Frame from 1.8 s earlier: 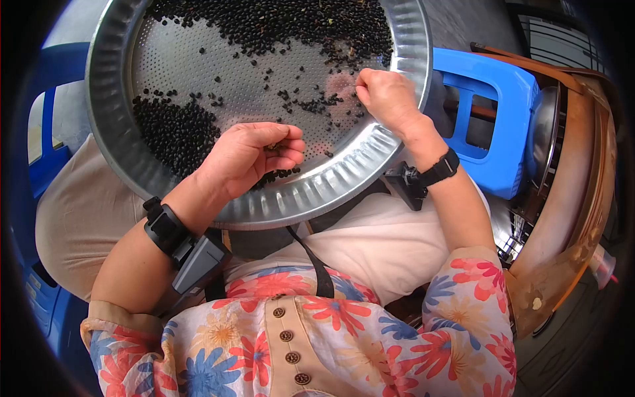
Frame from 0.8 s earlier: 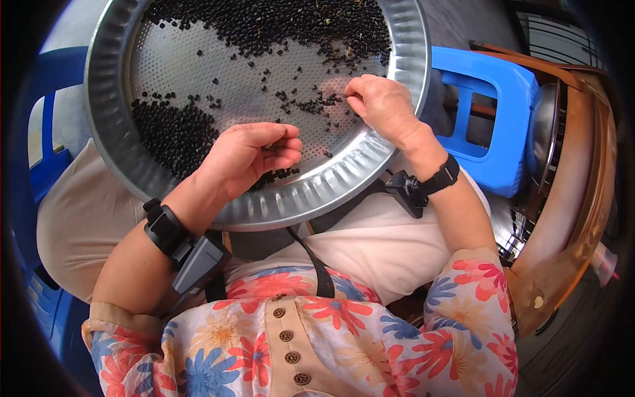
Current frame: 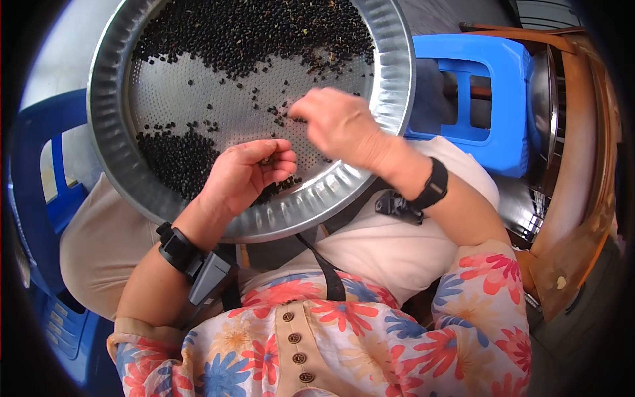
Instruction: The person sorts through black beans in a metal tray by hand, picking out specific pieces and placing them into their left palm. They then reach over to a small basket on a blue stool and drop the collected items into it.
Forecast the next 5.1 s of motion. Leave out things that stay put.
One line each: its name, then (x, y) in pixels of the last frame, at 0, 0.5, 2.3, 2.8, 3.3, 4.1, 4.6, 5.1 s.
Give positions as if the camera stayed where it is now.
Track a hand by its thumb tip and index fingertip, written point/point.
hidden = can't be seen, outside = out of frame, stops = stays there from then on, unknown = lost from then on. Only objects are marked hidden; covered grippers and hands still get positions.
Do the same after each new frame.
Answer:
right hand: (311, 122)/(307, 119) (336, 90)/(333, 84) (344, 77)/(339, 73) (352, 72)/(348, 72) (352, 75)/(350, 72) (331, 72)/(332, 70) (330, 79)/(331, 74) (320, 84)/(322, 85)

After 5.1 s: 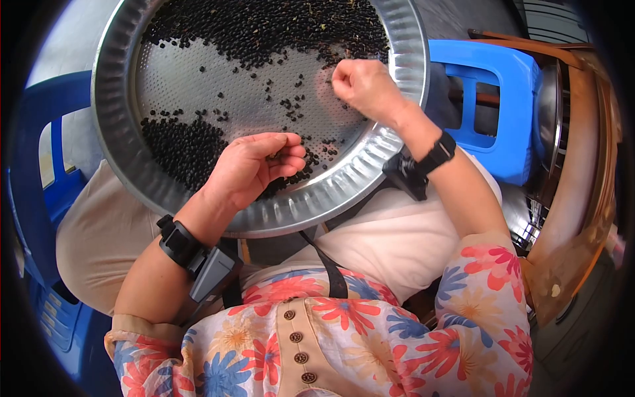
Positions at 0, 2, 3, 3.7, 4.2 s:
right hand: (336, 81)/(338, 81) (347, 70)/(349, 69) (375, 74)/(367, 72) (329, 116)/(321, 110) (298, 110)/(298, 112)

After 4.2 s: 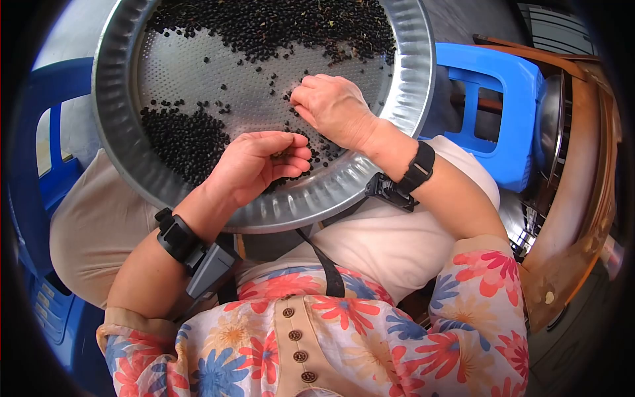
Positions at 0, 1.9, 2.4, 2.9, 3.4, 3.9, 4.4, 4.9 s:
right hand: (302, 106)/(302, 107) (351, 65)/(352, 63) (352, 70)/(354, 68) (343, 70)/(346, 69) (299, 136)/(303, 134) (340, 83)/(344, 82) (332, 78)/(338, 78) (333, 75)/(331, 71)

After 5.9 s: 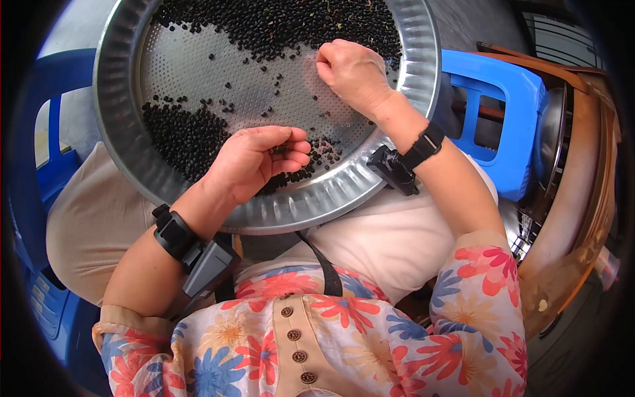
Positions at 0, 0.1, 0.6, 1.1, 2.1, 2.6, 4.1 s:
right hand: (322, 64)/(325, 63) (323, 68)/(326, 67) (333, 112)/(335, 110) (328, 117)/(334, 114) (331, 118)/(335, 115) (355, 90)/(360, 93) (349, 72)/(348, 57)

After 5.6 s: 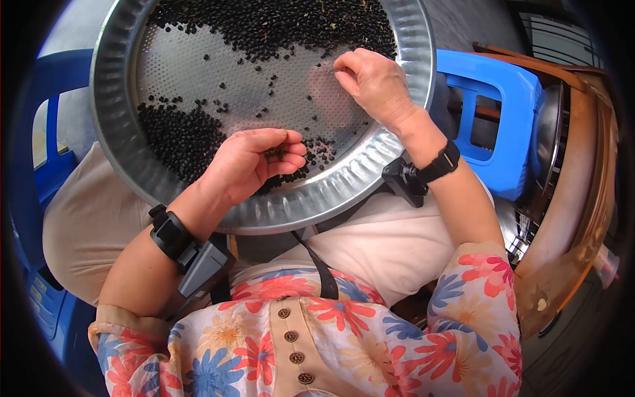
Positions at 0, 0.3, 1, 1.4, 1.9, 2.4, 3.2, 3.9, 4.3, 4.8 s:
right hand: (339, 75)/(340, 72) (332, 70)/(336, 69) (338, 94)/(343, 95) (337, 83)/(338, 83) (355, 68)/(354, 68) (350, 67)/(351, 68) (304, 105)/(309, 104) (311, 101)/(311, 95) (305, 99)/(309, 96) (321, 101)/(324, 101)

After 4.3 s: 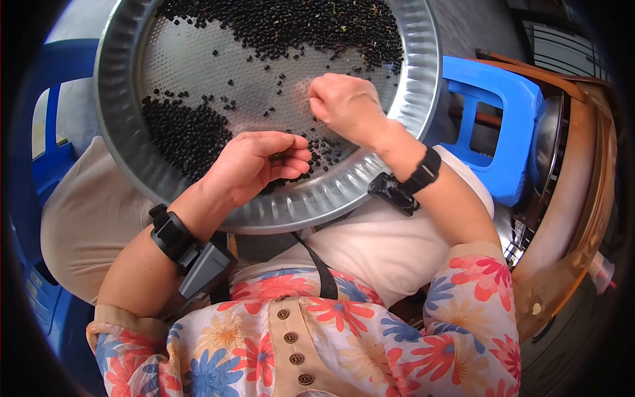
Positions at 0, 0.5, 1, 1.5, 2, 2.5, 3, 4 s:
left hand: (290, 138)/(302, 145) (294, 137)/(306, 143) (283, 129)/(298, 137) stops
right hand: (315, 100)/(319, 97) (331, 103)/(333, 103) (307, 121)/(314, 119) (369, 79)/(366, 77) (367, 75)/(363, 72) (357, 66)/(358, 64) (315, 114)/(318, 113) (340, 80)/(343, 79)

